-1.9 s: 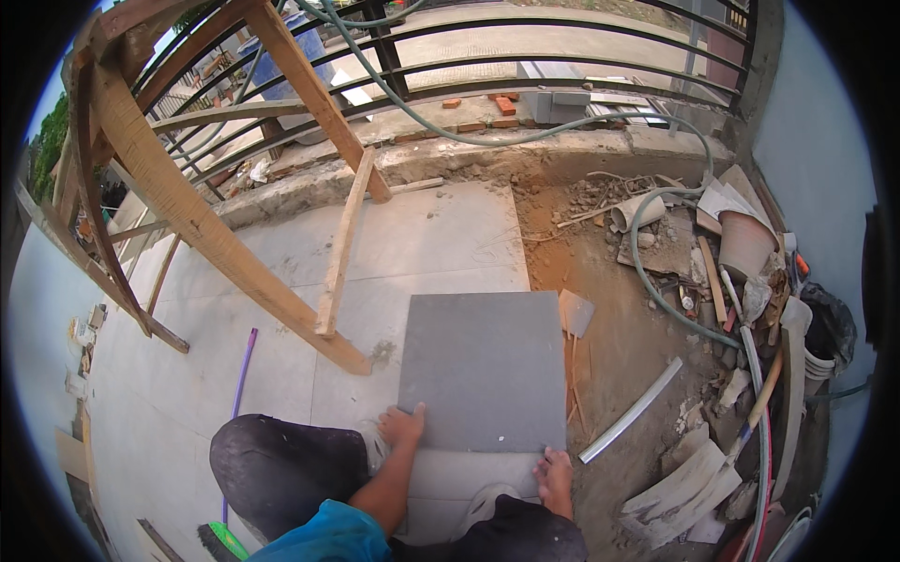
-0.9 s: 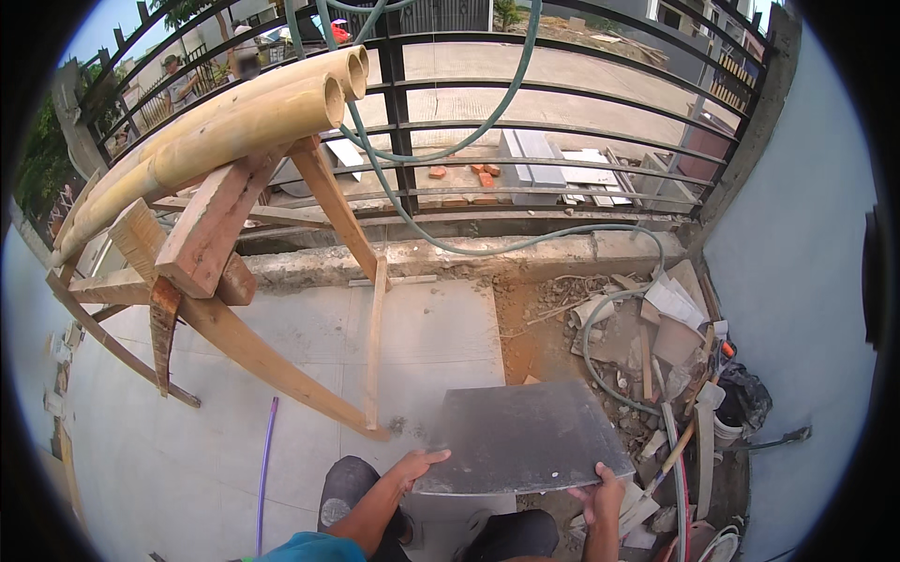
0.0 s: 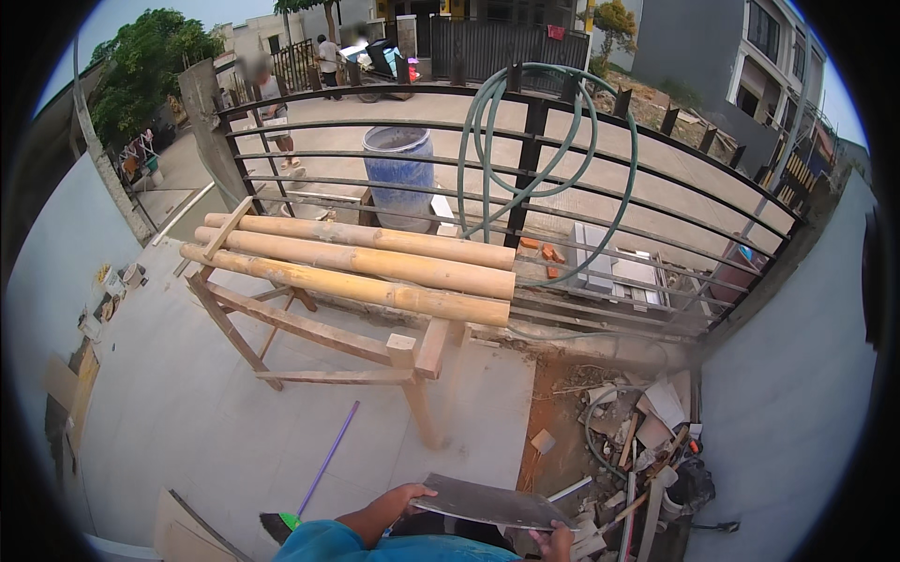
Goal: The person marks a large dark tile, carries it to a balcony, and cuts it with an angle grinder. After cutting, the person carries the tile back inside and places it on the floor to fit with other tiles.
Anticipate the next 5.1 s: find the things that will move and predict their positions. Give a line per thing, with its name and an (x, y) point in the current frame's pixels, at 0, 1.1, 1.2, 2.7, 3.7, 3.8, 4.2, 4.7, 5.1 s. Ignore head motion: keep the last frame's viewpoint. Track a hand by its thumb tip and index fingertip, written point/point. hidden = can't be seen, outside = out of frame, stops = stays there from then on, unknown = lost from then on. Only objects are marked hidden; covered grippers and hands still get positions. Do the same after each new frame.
large dark gray tile: (489, 503) (356, 525) (349, 528) hidden hidden hidden hidden hidden hidden
left hand: (432, 494)/(432, 499) outside/(338, 559) outside/(336, 560) unknown
right hand: (554, 521)/(550, 518) (403, 488)/(406, 484) (395, 489)/(398, 485) unknown

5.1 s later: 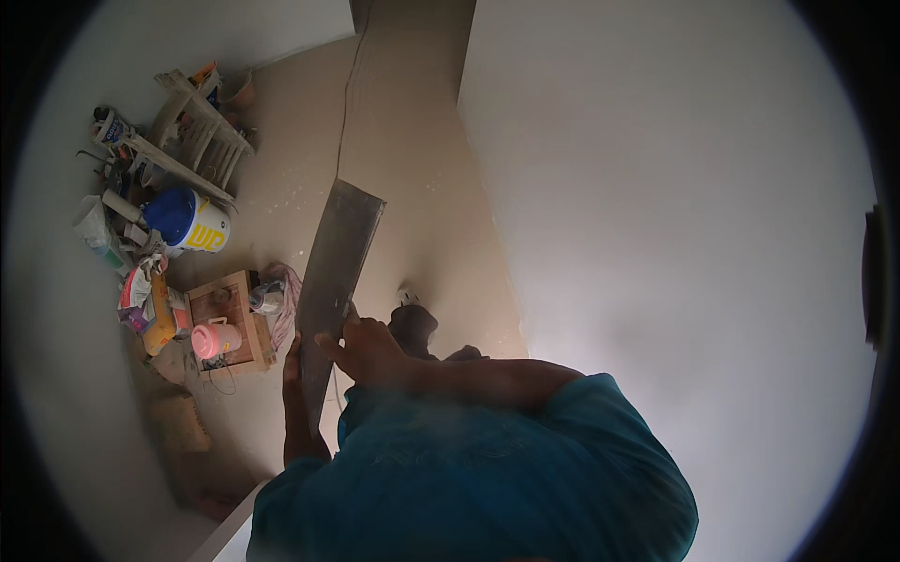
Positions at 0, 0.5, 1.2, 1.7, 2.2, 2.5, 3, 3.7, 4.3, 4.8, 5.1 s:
large dark gray tile: (333, 274) (317, 124) (342, 13) outside outside outside outside outside outside outside outside
left hand: (298, 336)/(310, 335) (290, 192)/(302, 204) (309, 46)/(318, 59) outside/(353, 5) outside outside outside outside outside outside outside
right hand: (320, 342)/(340, 323) (299, 110)/(321, 126) outside outside outside outside outside outside outside outside outside

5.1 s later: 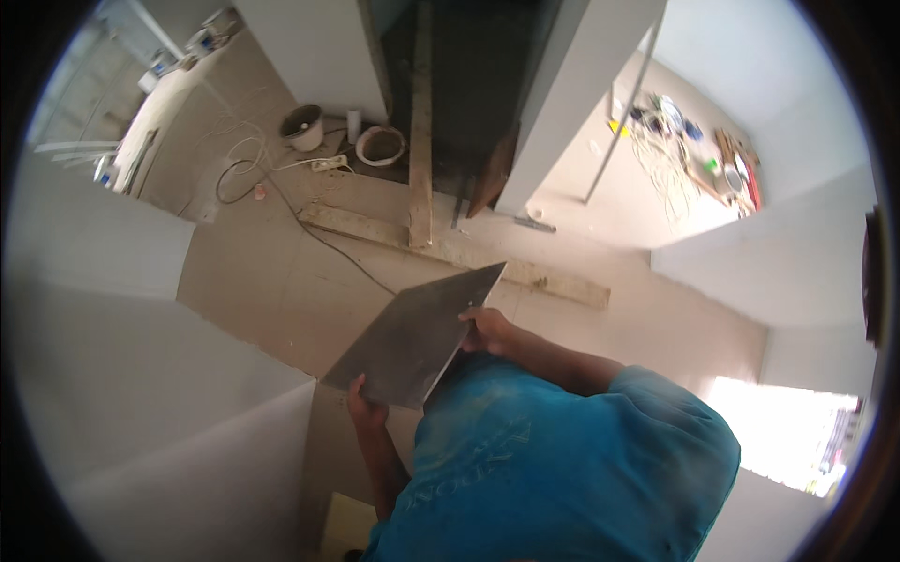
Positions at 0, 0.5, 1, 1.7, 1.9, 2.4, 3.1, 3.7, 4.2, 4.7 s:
large dark gray tile: (415, 332) (349, 241) (349, 153) (423, 23) (440, 8) outside outside outside outside outside
left hand: (360, 371)/(364, 359) (294, 258)/(303, 253) (296, 168)/(305, 166) (340, 52)/(344, 65) (363, 20)/(367, 31) outside/(429, 9) outside outside outside outside
right hand: (459, 312)/(456, 317) (408, 233)/(404, 239) (375, 147)/(376, 153) (421, 28)/(429, 33) (442, 8)/(451, 13) outside outside outside outside unknown

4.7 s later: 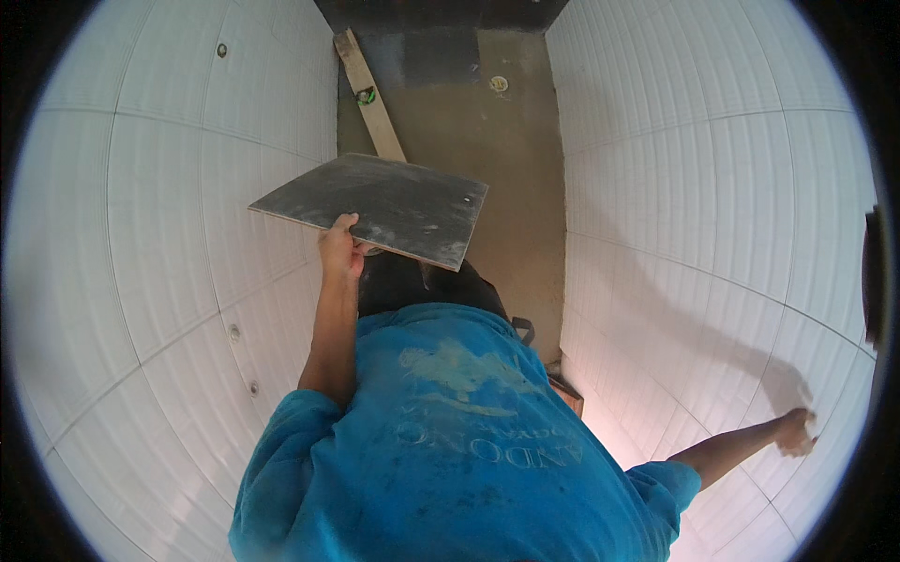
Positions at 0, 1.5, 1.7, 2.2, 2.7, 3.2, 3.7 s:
large dark gray tile: (387, 205) (405, 120) (403, 118) (396, 88) (404, 125) (426, 141) (459, 154)
left hand: (354, 216)/(353, 214) (396, 122)/(393, 125) (401, 120)/(393, 121) (402, 101)/(402, 111) (383, 131)/(385, 147) (419, 158)/(415, 167) (369, 72)/(365, 67)
right hand: (819, 411)/(818, 432) (649, 297)/(647, 286) (449, 203)/(443, 203) (417, 120)/(409, 117) (425, 145)/(421, 145) (441, 166)/(433, 172) (465, 167)/(465, 173)

